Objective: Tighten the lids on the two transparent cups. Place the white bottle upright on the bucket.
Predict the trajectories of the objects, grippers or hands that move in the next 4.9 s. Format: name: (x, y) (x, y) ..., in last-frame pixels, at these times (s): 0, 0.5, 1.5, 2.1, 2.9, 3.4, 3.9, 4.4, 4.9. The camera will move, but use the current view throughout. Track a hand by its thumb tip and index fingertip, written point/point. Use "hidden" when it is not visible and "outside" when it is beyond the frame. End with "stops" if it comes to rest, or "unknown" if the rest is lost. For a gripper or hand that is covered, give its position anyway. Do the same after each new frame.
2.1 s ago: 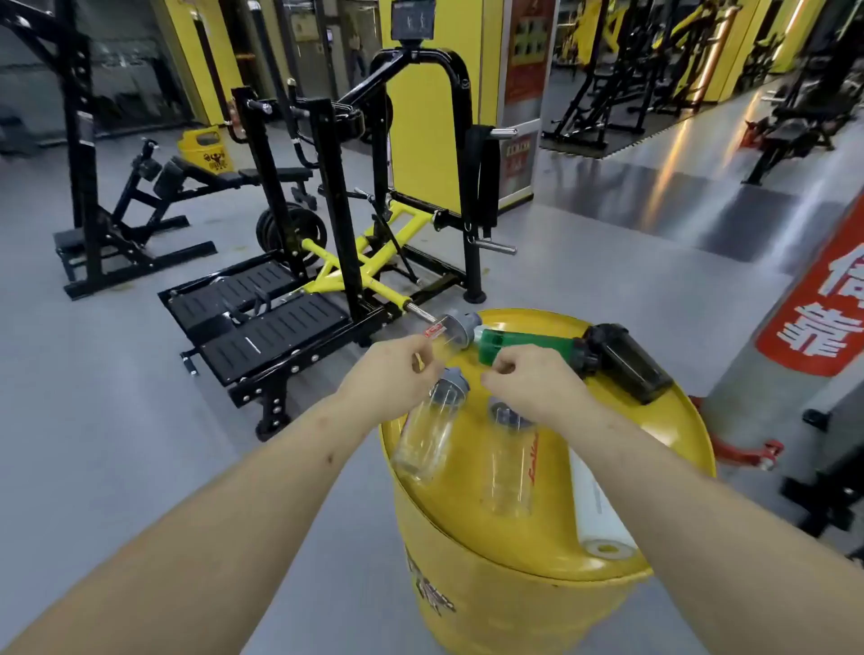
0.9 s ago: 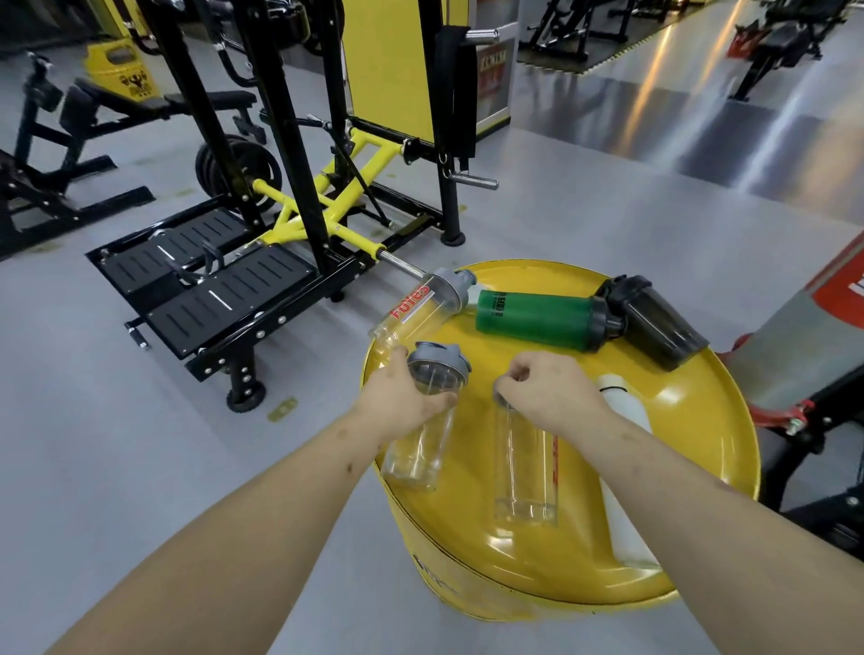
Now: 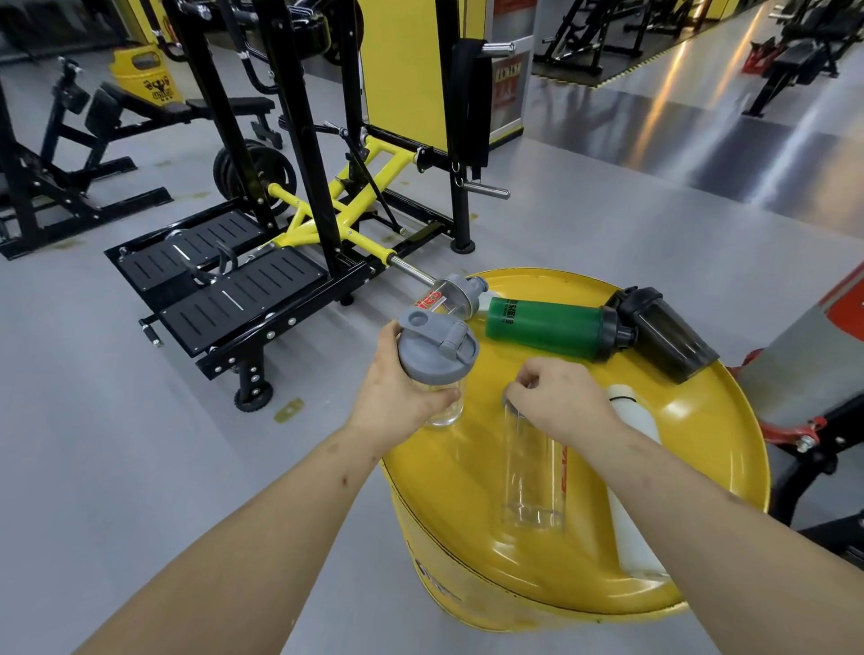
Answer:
clear shaker cup with grey lid: (437, 370) (437, 368) (436, 368) (440, 369) (442, 370) (441, 370) (460, 377) stops
clear shaker cup with grey lid and red lettering: (535, 462) (535, 462) (534, 450) (545, 365) stops
left hand: (462, 392)/(412, 324) (459, 393)/(408, 323) (445, 400)/(407, 357) (448, 390)/(403, 345) (450, 388)/(408, 342) (449, 391)/(406, 345) (454, 433)/(445, 451) (550, 431)/(540, 446) (605, 435)/(594, 445)
right hand: (512, 382)/(516, 389) (511, 386)/(520, 392) (506, 414)/(568, 380) (519, 360)/(584, 297) (517, 390)/(568, 334) (513, 392)/(568, 331) (552, 422)/(604, 342) (625, 436)/(671, 421) (623, 454)/(662, 460)

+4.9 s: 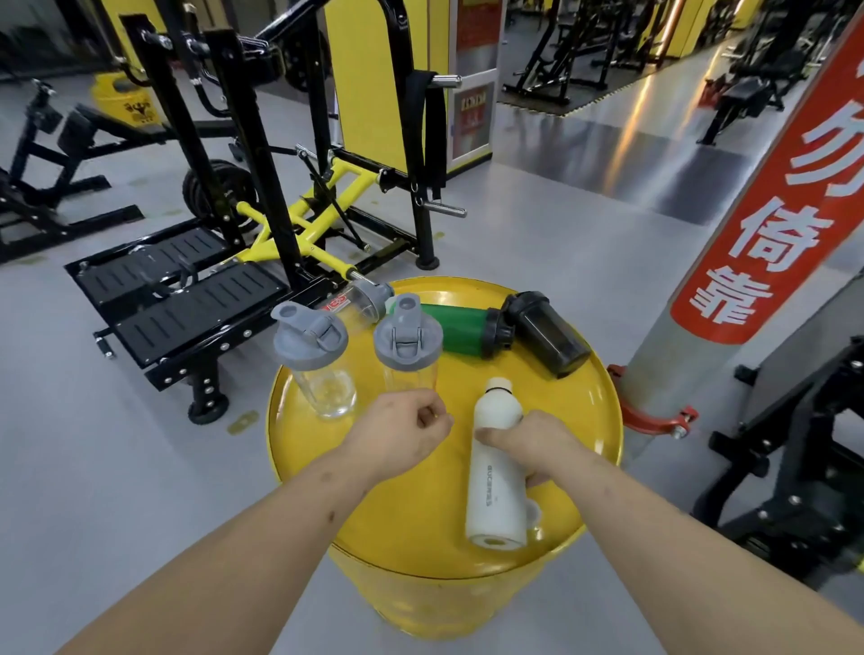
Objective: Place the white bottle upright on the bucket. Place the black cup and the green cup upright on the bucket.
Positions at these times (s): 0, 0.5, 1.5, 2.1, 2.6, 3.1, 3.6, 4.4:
white bottle: (497, 466) (510, 420) (506, 362) stops
left hand: (450, 414)/(443, 424) (467, 409)/(466, 417) (460, 408)/(456, 404) (466, 405)/(463, 406) (483, 367)/(479, 386) (461, 259)/(458, 263) (465, 286)/(461, 267) (450, 317)/(449, 291)
right hand: (475, 433)/(516, 440) (499, 396)/(529, 388) (493, 380)/(524, 323) (495, 386)/(528, 327) (586, 299)/(573, 316) (571, 252)/(561, 274) (526, 293)/(550, 290) (516, 328)/(550, 313)

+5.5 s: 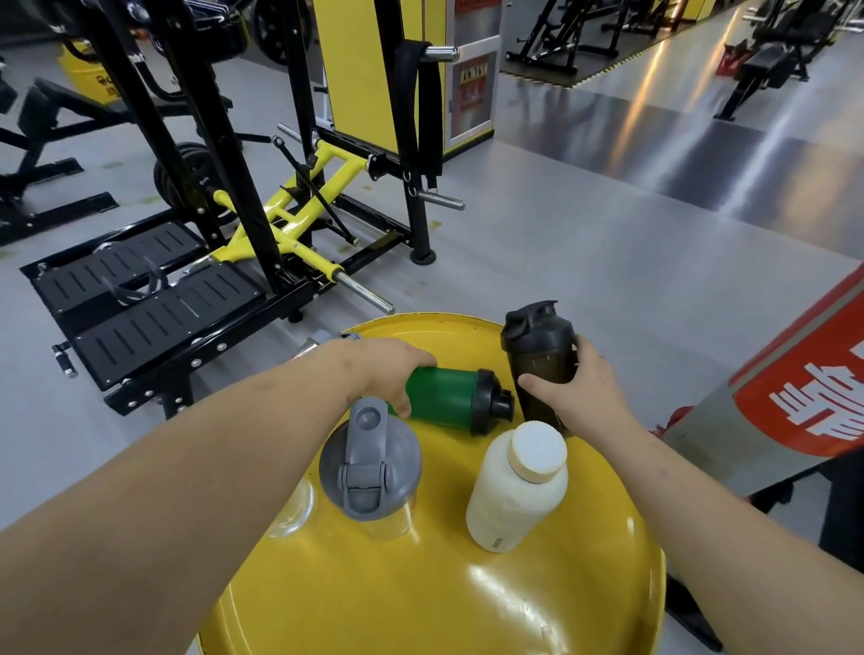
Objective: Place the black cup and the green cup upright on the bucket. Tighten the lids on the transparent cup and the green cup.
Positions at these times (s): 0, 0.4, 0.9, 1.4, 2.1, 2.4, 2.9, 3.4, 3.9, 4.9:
black shaker cup: (540, 362) (537, 371) (518, 381) (520, 382) (510, 401) stops
green shaker cup with black lid: (443, 397) (420, 368) (404, 343) (411, 341) (404, 333) (397, 339) (391, 356) (376, 358) (376, 360) (372, 373)
left hand: (406, 412)/(430, 365) (398, 396)/(407, 342) (393, 381)/(382, 327) (400, 382)/(388, 323) (395, 377)/(385, 309) (381, 386)/(374, 317) (338, 356)/(345, 328) (310, 358)/(321, 334) (295, 358)/(302, 340) (268, 365)/(259, 333)
right hand: (521, 378)/(561, 336) (516, 402)/(554, 353) (495, 418)/(534, 357) (502, 428)/(547, 349) (425, 327)/(461, 244) (405, 334)/(423, 253) (399, 382)/(390, 285) (378, 387)/(359, 288) (378, 382)/(370, 280) (340, 289)/(357, 259)

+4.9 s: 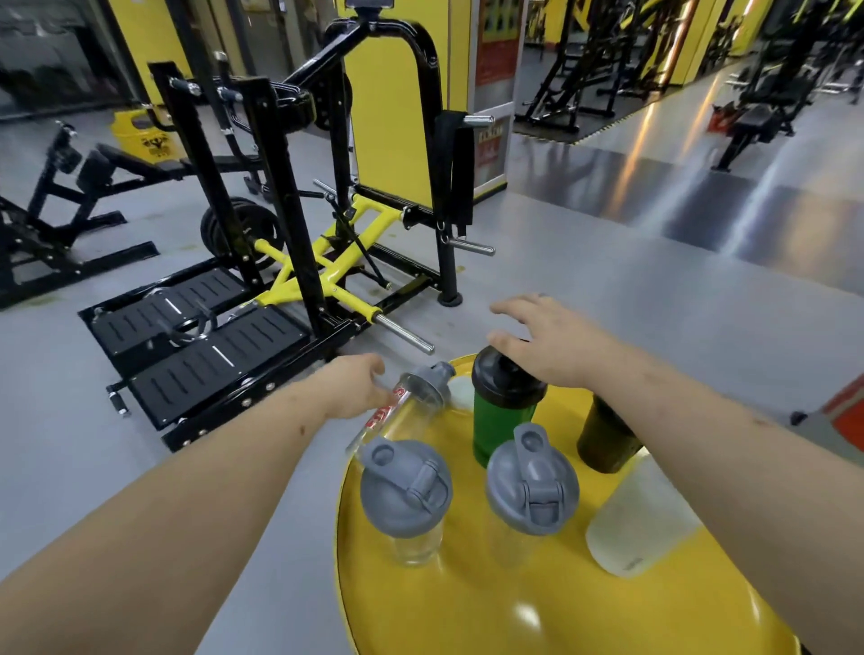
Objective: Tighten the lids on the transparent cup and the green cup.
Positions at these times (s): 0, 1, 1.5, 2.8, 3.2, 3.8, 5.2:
clear shaker cup with grey lid: (409, 504) (409, 504) (409, 504) (409, 504) (409, 504) (407, 497) (392, 495)
clear shaker cup with grey lid and red label: (401, 409) (407, 404) (413, 384) (402, 395) stops
left hand: (396, 398)/(378, 369) (426, 412)/(403, 405) (426, 398)/(400, 362) (409, 437)/(385, 366) (362, 537)/(367, 473) (410, 563)/(403, 479) (525, 584)/(482, 500)
right hand: (491, 329)/(492, 304) (490, 336)/(489, 318) (488, 336)/(486, 319) (488, 334)/(487, 321) (476, 342)/(470, 327) (491, 355)/(486, 338) (504, 389)/(513, 327)

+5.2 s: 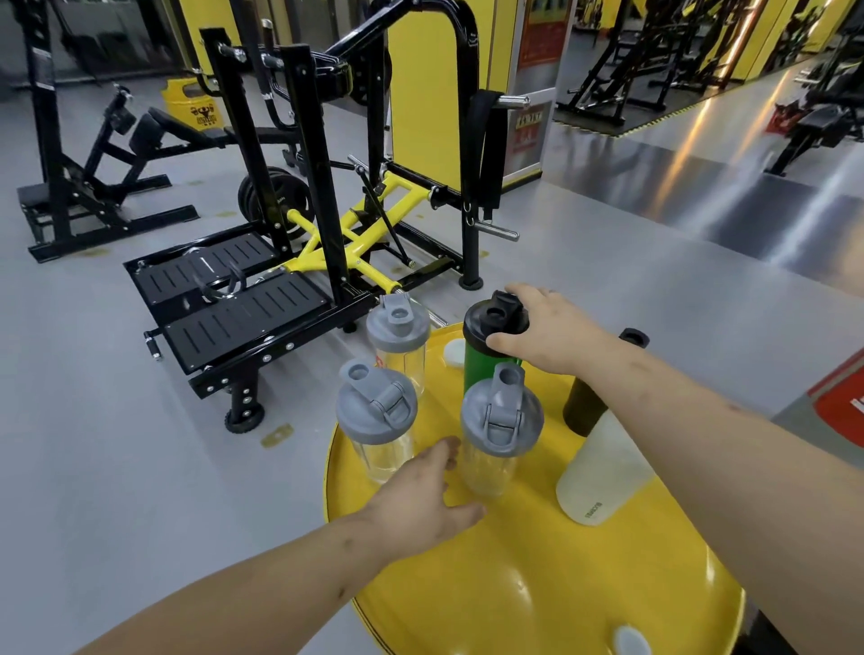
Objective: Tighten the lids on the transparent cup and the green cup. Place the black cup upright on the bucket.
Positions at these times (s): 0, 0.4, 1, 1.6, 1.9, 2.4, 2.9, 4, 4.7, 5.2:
white bottle: (606, 469) (606, 469) (606, 469) (606, 469) (606, 469) (606, 469) (607, 452) (609, 450) (609, 448) (621, 447)
black shaker cup: (595, 396) (595, 396) (595, 396) (595, 396) (595, 396) (595, 396) (611, 371) (598, 365) (594, 372) (594, 372)
left hand: (489, 509)/(462, 439) (515, 482)/(466, 404) (517, 478)/(475, 409) (505, 484)/(466, 442) (503, 524)/(481, 521) (617, 563)/(558, 461) (637, 513)/(581, 440) (634, 498)/(590, 435) (547, 514)/(529, 541) (529, 495)/(473, 431)
right hand: (490, 336)/(506, 283) (489, 344)/(504, 289) (505, 347)/(502, 288) (514, 343)/(520, 278) (554, 319)/(559, 279) (633, 361)/(654, 316) (616, 397)/(642, 353) (616, 387)/(624, 346) (647, 441)/(646, 393) (596, 511)/(626, 453)

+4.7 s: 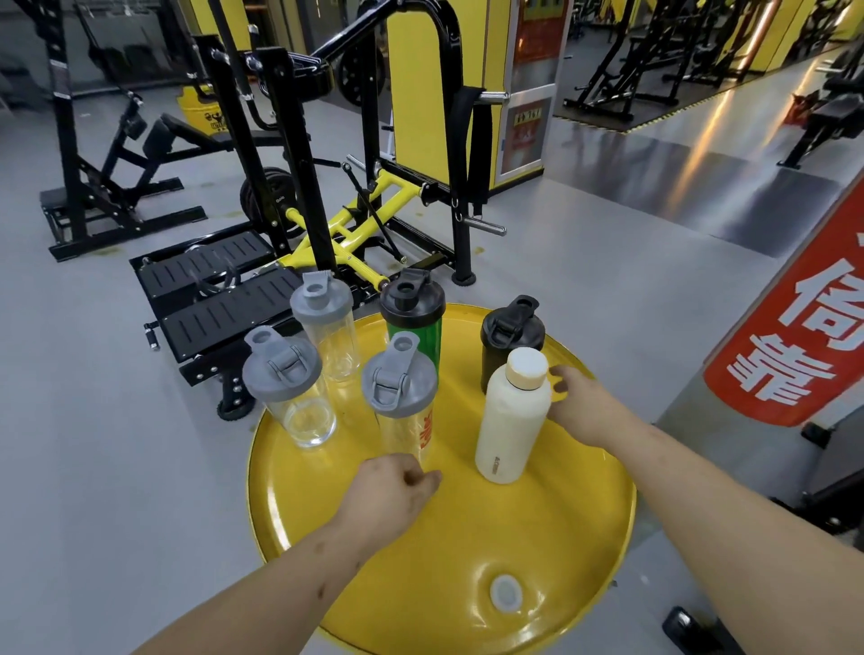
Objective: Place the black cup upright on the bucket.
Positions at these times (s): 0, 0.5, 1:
left hand: (436, 471)/(415, 494) (415, 451)/(379, 396) (408, 441)/(377, 403)
right hand: (545, 408)/(554, 366) (485, 470)/(527, 421) (485, 465)/(528, 426)

